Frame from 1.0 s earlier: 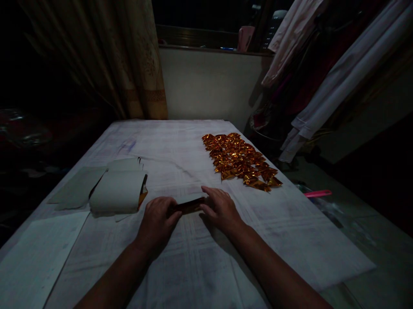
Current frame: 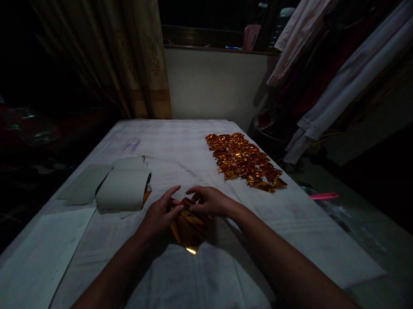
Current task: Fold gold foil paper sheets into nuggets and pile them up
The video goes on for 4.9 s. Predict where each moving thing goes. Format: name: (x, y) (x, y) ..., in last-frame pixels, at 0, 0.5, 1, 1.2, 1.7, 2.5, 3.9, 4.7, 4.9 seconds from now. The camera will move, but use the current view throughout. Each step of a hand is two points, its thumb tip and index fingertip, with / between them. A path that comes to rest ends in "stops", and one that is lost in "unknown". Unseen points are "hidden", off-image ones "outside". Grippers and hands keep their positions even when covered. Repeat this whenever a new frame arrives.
gold foil paper sheet: (190, 227) (193, 202) (196, 204) (196, 204) (196, 201) stops
left hand: (183, 205)/(180, 187) (194, 222)/(197, 210) (188, 217)/(195, 218) (187, 218)/(194, 219) (190, 220)/(191, 221) (185, 210)/(187, 207) (190, 229)/(193, 216) (182, 222)/(185, 204) (182, 222)/(184, 202)
right hand: (190, 209)/(184, 196) (201, 197)/(201, 180) (217, 215)/(201, 200) (214, 208)/(206, 203) (208, 213)/(204, 212) (207, 202)/(211, 204) (207, 221)/(206, 201) (208, 208)/(208, 200) (206, 205)/(205, 189)

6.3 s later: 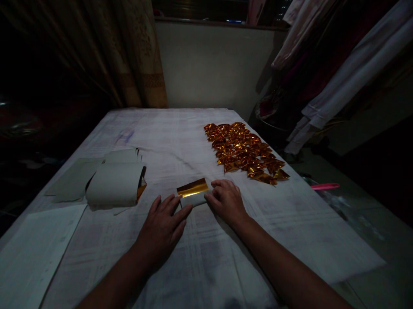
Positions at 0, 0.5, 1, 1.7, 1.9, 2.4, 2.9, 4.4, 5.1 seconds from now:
gold foil paper sheet: (194, 194) (194, 194) (194, 194) (193, 193) (194, 193) (201, 181) (202, 181) (193, 190) (194, 198)
left hand: (181, 219)/(191, 206) (183, 219)/(189, 204) (190, 228)/(195, 208) (191, 227)/(195, 209) (186, 228)/(190, 210) (187, 207)/(185, 192) (187, 191)/(184, 177) (182, 181)/(176, 167) (191, 215)/(191, 202)
right hand: (207, 194)/(212, 200) (209, 194)/(211, 199) (209, 194)/(211, 196) (208, 196)/(213, 178) (211, 193)/(211, 179) (209, 196)/(209, 182) (210, 191)/(214, 181) (214, 202)/(204, 187) (203, 205)/(200, 205)

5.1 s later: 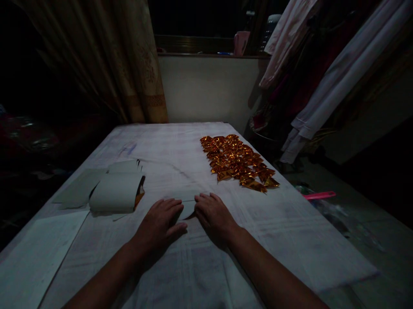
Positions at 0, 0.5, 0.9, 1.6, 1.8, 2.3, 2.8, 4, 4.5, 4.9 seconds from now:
left hand: (184, 222)/(185, 209) (177, 202)/(177, 199) (187, 217)/(192, 204) (190, 222)/(194, 203) (190, 222)/(194, 204) (190, 222)/(194, 204) (192, 223)/(193, 206) (170, 222)/(175, 208) (186, 236)/(191, 225) (180, 216)/(185, 211)
right hand: (197, 212)/(194, 212) (198, 203)/(197, 205) (198, 200)/(199, 203) (198, 197)/(199, 201) (198, 196)/(200, 200) (199, 202)/(193, 198) (194, 221)/(193, 200) (190, 219)/(192, 199) (199, 214)/(196, 201) (198, 214)/(194, 202)

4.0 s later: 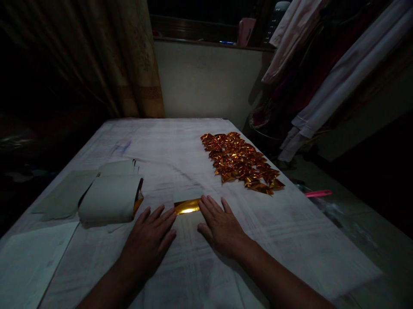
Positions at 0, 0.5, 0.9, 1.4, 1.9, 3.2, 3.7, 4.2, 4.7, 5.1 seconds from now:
gold foil paper sheet: (188, 205) (193, 210) (195, 208) (193, 206) (193, 207) (192, 206) (195, 205) (194, 206) (198, 206) (200, 205)
left hand: (174, 231)/(178, 214) (193, 246)/(197, 233) (184, 223)/(190, 217) (189, 218)/(187, 220) (185, 216)/(185, 220) (186, 213)/(184, 217) (185, 212)/(183, 214) (179, 213)/(180, 214) (190, 220)/(194, 216) (194, 216)/(193, 219)
right hand: (195, 226)/(196, 203) (204, 220)/(200, 205) (204, 220)/(198, 207) (192, 219)/(189, 216) (195, 214)/(193, 218) (193, 213)/(196, 214) (198, 213)/(201, 214) (198, 212)/(201, 213) (209, 206)/(205, 205) (217, 207)/(207, 198)

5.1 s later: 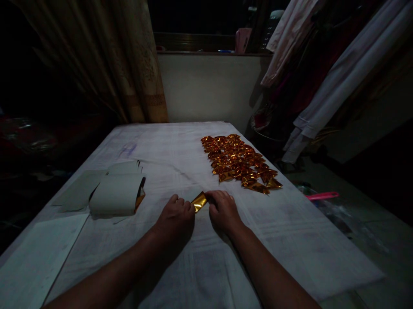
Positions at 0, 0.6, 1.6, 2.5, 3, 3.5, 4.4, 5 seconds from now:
gold foil paper sheet: (197, 203) (186, 210) stops
left hand: (190, 212)/(190, 215) (174, 214)/(181, 213) (181, 229)/(192, 213) (185, 227)/(193, 214) (185, 228)/(192, 215) (180, 227)/(190, 217) stops
right hand: (214, 205)/(205, 196) (194, 216)/(191, 215) (196, 211)/(198, 214) (196, 210)/(199, 214) (195, 211)/(198, 213) (197, 210)/(197, 211) (191, 210)/(197, 211) (190, 211)/(197, 211)

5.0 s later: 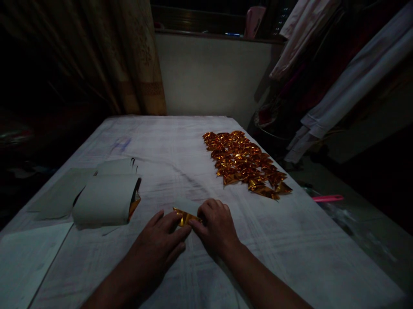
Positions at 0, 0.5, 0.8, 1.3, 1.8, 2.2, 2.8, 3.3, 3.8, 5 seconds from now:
gold foil paper sheet: (186, 215) (186, 216) (186, 216) (185, 215) (186, 217) (188, 217) (189, 215) (188, 205) stops
left hand: (179, 238)/(193, 229) (177, 239)/(192, 230) (178, 238)/(192, 229) (184, 238)/(196, 225) (176, 222)/(180, 215) (180, 221)/(181, 217) (182, 215)/(179, 218) (179, 207)/(178, 209) (180, 208)/(183, 205) (175, 231)/(179, 210)
right hand: (192, 218)/(199, 219) (195, 214)/(198, 217) (197, 213)/(198, 216) (195, 222)/(189, 216) (199, 224)/(191, 214) (194, 230)/(193, 218) (195, 209)/(197, 214) (197, 201)/(198, 203) (196, 207)/(192, 200) (194, 225)/(197, 202)

